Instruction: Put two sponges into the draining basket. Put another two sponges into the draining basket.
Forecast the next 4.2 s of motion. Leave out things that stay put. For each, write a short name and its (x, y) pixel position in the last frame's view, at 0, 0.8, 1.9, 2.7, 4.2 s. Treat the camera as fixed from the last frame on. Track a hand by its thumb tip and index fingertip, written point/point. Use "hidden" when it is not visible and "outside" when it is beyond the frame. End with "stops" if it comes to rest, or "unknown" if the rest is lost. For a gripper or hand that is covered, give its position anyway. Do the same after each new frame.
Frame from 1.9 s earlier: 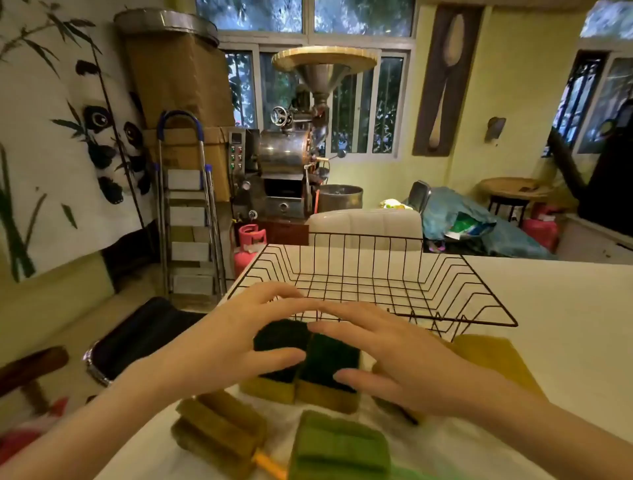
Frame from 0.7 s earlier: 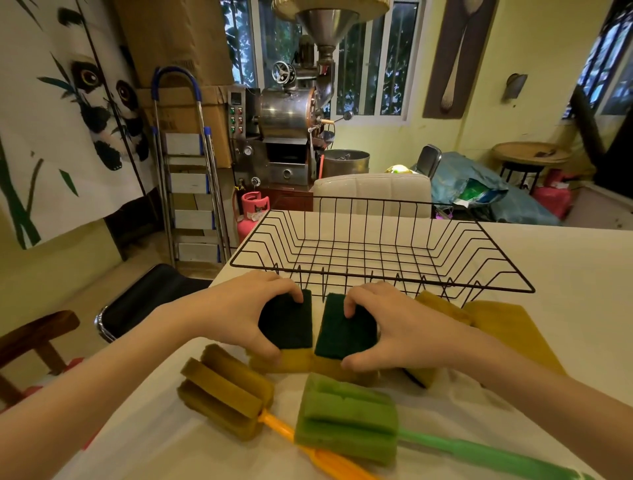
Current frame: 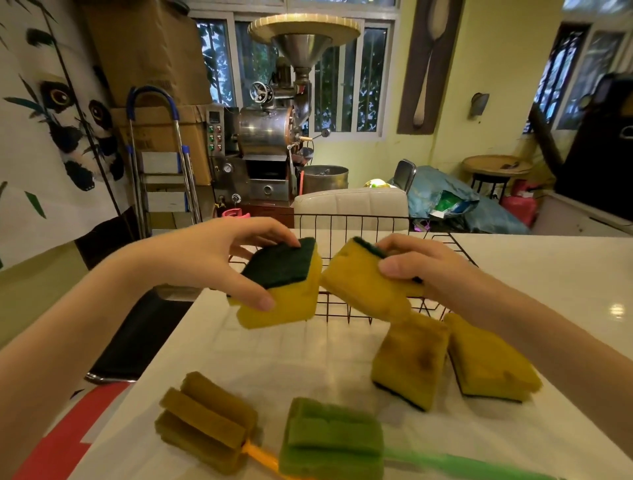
yellow sponge with green scouring top: (280, 282) (300, 247) (290, 260) stops
yellow sponge with green scouring top: (371, 280) (340, 233) (326, 262) stops
left hand: (269, 307)/(308, 248) (301, 264)/(315, 230) (292, 271)/(305, 248) (459, 342)/(477, 258) (413, 409)/(459, 361)
right hand: (381, 275)/(365, 267) (331, 244)/(323, 210) (319, 269)/(312, 244) (443, 306)/(443, 240) (550, 355)/(540, 379)

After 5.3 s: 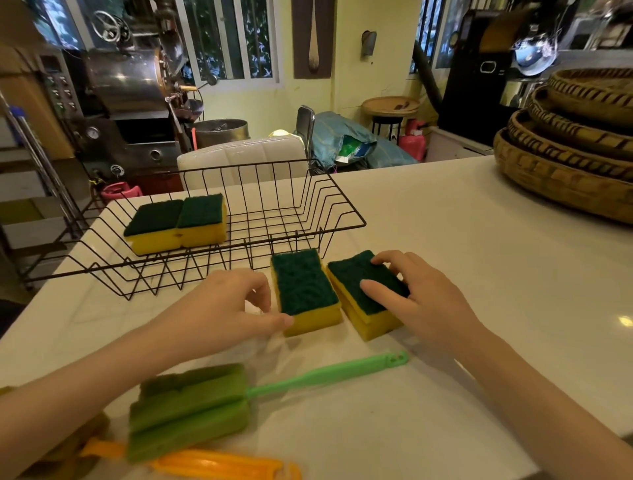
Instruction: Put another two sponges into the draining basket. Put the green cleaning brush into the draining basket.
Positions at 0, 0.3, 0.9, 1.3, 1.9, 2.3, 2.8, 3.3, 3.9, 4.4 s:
yellow sponge with green scouring top: (305, 291) (309, 291) (312, 307) (284, 209) (258, 200) (252, 212) (246, 215) (250, 213) (244, 209) (244, 209)
yellow sponge with green scouring top: (369, 292) (368, 294) (380, 289) (349, 175) (291, 179) (289, 197) (284, 208) stops
left hand: (299, 317)/(278, 307) (328, 321)/(318, 264) (332, 332)/(320, 280) (291, 226)/(295, 184) (265, 213)/(261, 183) (259, 228)/(258, 199) (246, 232)/(252, 200) (249, 230)/(256, 197) (242, 182)/(246, 155) (223, 373)/(231, 246)
right hand: (363, 278)/(366, 254) (362, 321)/(355, 276) (381, 324)/(360, 268) (357, 213)/(338, 154) (287, 199)/(276, 157) (286, 217)/(276, 179) (279, 228)/(271, 192) (279, 225)/(268, 191) (253, 200)/(246, 148) (249, 341)/(224, 277)

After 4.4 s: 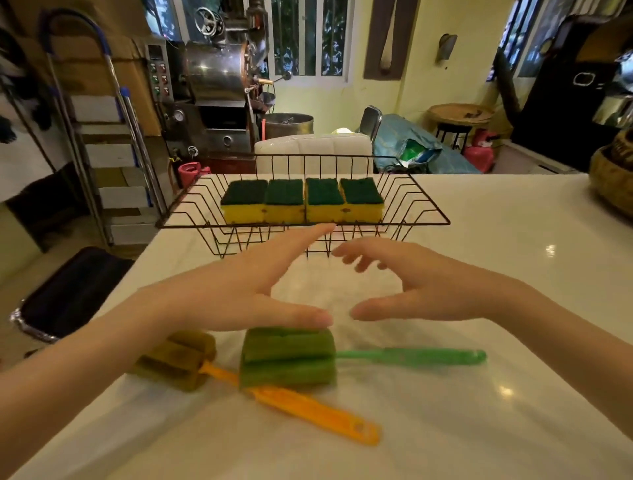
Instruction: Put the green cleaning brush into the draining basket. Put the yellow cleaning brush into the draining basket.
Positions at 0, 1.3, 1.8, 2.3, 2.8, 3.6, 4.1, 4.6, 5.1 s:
green sponge brush with green handle: (336, 356) (289, 186) (272, 224) stops
yellow sponge brush with orange handle: (213, 370) (213, 370) (213, 370) (213, 370) (213, 370) (214, 363) (264, 224) (296, 165) (341, 89)
left hand: (340, 326)/(353, 219) (278, 198)/(288, 159) (263, 232)/(269, 206) (263, 229)/(261, 207) (256, 195)/(261, 163) (191, 395)/(222, 335) (252, 241)/(261, 197) (290, 168)/(286, 129) (313, 143)/(317, 141)
right hand: (346, 309)/(325, 249) (338, 188)/(328, 183) (317, 217)/(309, 216) (318, 216)/(307, 214) (265, 186)/(257, 158) (251, 402)/(239, 378) (305, 232)/(284, 219) (327, 169)/(311, 163) (323, 118)/(317, 105)

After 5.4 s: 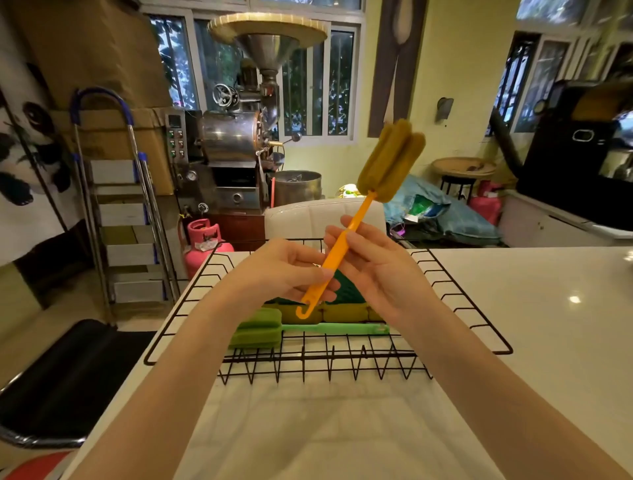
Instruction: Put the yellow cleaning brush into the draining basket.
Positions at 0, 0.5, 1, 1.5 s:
yellow sponge brush with orange handle: (370, 198) (361, 298) (371, 333) (367, 350)
left hand: (332, 272)/(343, 268) (285, 303)/(300, 300) (313, 328)/(329, 325) (332, 344)/(329, 350)
right hand: (345, 233)/(338, 219) (374, 307)/(346, 246) (389, 348)/(377, 316) (385, 353)/(372, 329)

